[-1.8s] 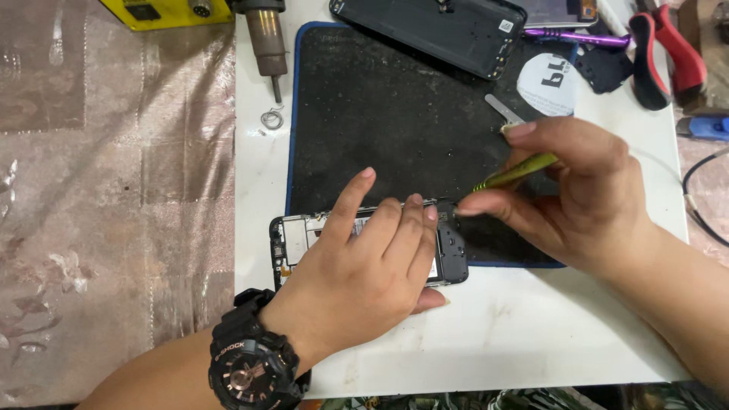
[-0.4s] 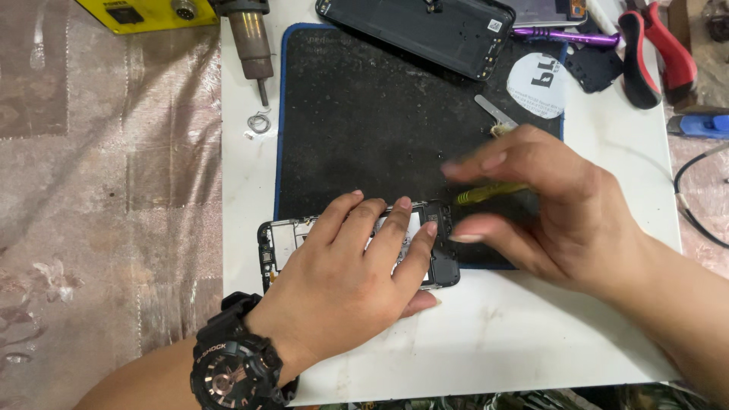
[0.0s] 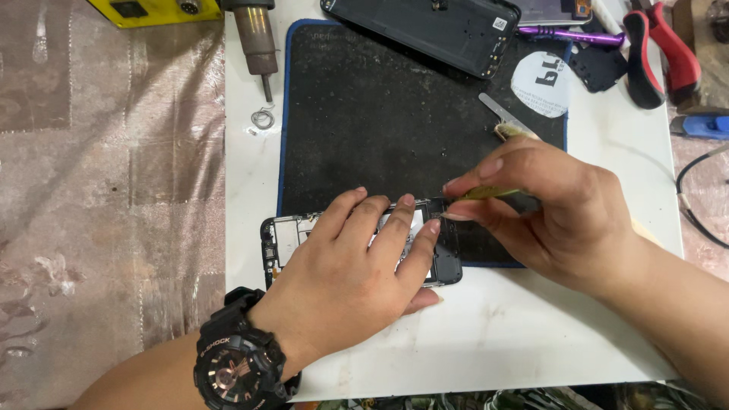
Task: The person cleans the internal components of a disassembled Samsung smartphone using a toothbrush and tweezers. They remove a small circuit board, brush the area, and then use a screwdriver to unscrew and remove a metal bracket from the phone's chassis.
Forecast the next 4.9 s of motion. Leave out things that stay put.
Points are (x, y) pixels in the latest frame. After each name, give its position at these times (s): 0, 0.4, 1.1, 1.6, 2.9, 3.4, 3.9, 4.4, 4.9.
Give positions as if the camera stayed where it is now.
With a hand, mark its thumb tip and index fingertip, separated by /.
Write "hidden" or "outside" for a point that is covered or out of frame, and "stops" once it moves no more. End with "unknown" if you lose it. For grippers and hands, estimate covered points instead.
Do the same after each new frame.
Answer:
green precision screwdriver: (487, 192) (479, 204) outside outside (527, 157) (528, 158) (537, 162) (518, 231) (506, 249)
right hand: (459, 210)/(492, 172) (470, 214)/(493, 194) (569, 41)/(592, 7) (520, 4)/outside (511, 182)/(535, 104) (512, 182)/(539, 108) (513, 193)/(550, 118) (505, 245)/(549, 218) (511, 262)/(512, 246)

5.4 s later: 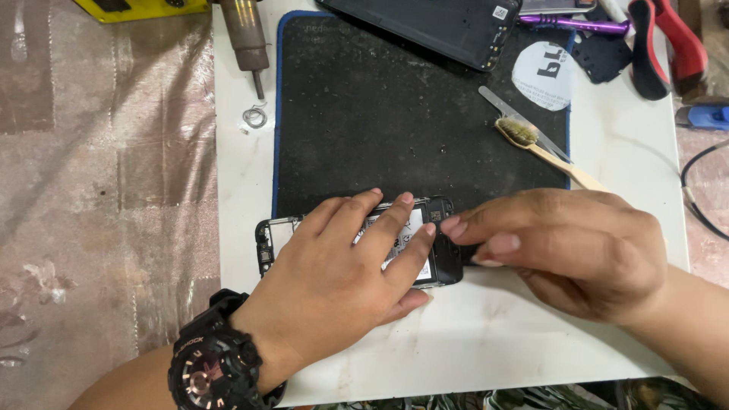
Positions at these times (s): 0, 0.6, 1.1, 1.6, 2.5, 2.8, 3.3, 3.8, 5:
green precision screwdriver: (491, 239) (478, 230) (482, 224) (477, 227) (521, 215) (482, 230) (469, 263) (449, 273) outside
left hand: (421, 299)/(422, 231) (422, 301)/(423, 232) (421, 297)/(422, 227) (418, 297)/(420, 229) (419, 300)/(419, 231) (419, 306)/(408, 226) (418, 297)/(417, 226) (412, 278)/(409, 219) (416, 306)/(428, 226)
right hand: (477, 255)/(497, 230) (480, 279)/(502, 231) (495, 269)/(508, 219) (494, 256)/(503, 224) (511, 237)/(488, 195) (521, 237)/(470, 183) (479, 266)/(442, 211) (470, 259)/(442, 229) outside

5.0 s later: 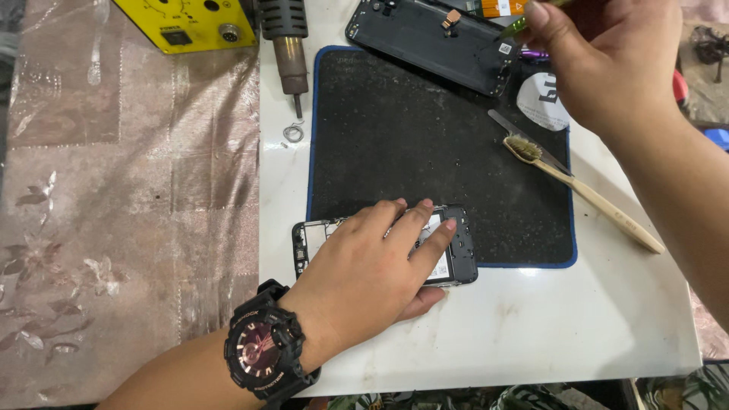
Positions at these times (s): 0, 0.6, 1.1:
green precision screwdriver: (529, 19) (525, 15) (581, 128)
right hand: (543, 12)/(539, 2) (544, 9)/(541, 2) (577, 127)/(572, 136)

